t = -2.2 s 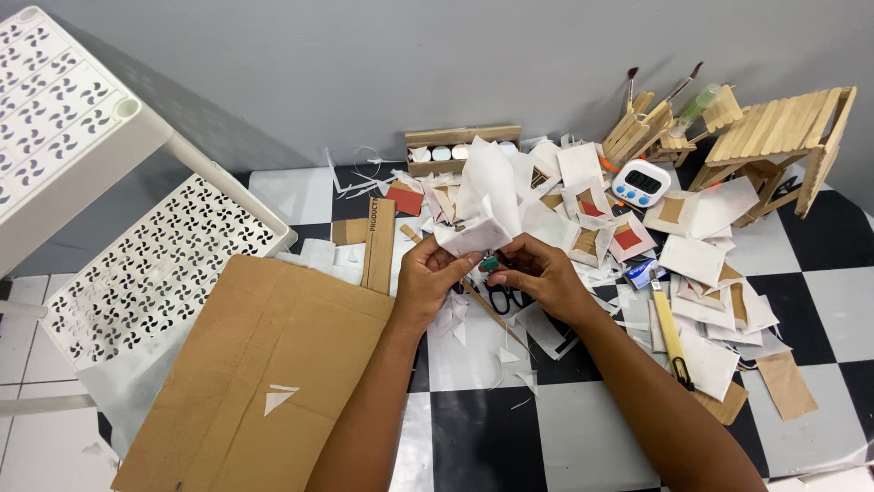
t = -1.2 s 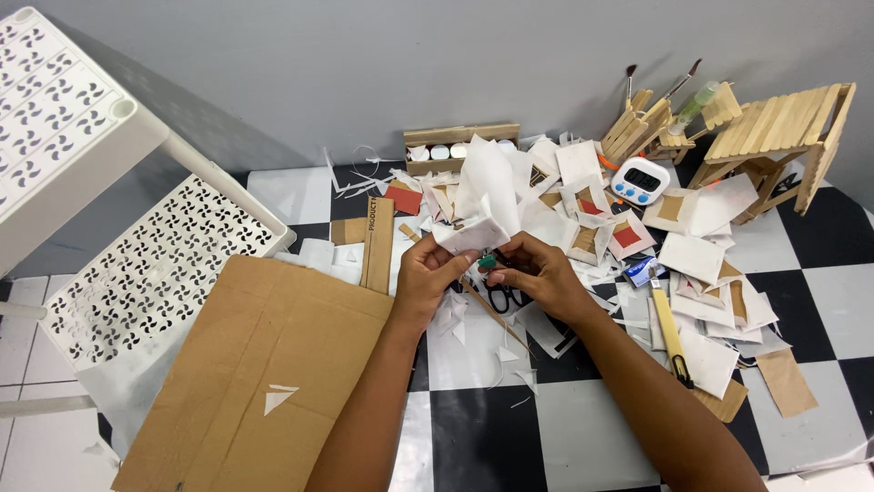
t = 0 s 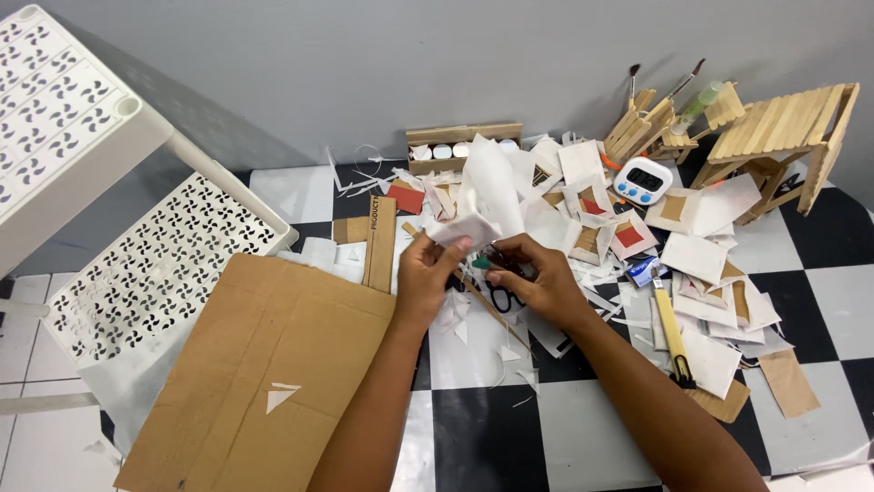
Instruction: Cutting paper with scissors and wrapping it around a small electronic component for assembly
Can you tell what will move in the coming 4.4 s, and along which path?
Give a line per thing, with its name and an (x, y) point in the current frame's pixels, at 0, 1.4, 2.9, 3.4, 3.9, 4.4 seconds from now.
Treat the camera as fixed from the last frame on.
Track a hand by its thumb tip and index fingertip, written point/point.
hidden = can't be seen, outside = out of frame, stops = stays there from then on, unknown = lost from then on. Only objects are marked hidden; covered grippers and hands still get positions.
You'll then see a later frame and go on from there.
white paper-wrapped cardboard square: (464, 232) (436, 227) (423, 222) (428, 223) (425, 220) (429, 229)
black-handled scissors: (503, 294) (503, 284) (508, 255) (508, 249) (502, 246) (515, 242)
left hand: (471, 244)/(460, 228) (414, 236)/(423, 207) (425, 228)/(413, 211) (430, 229)/(416, 208) (427, 227)/(412, 204) (430, 231)/(417, 209)
right hand: (489, 274)/(489, 250) (509, 292)/(518, 264) (509, 266)/(503, 228) (516, 263)/(513, 239) (519, 259)/(508, 242) (529, 257)/(522, 232)

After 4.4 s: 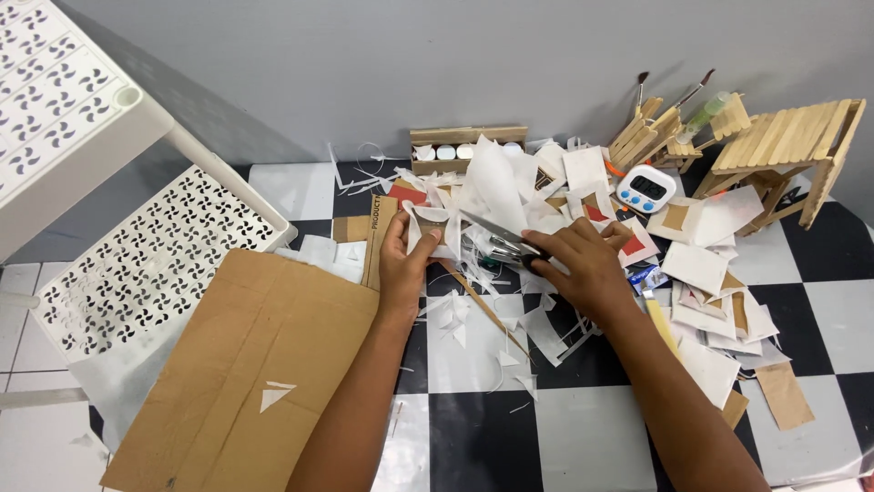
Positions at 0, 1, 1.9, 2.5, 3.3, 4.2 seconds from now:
left hand: (434, 232)/(421, 209) (433, 229)/(424, 213) (437, 229)/(434, 218) (434, 231)/(426, 221) (440, 234)/(438, 225) (436, 229)/(439, 225)

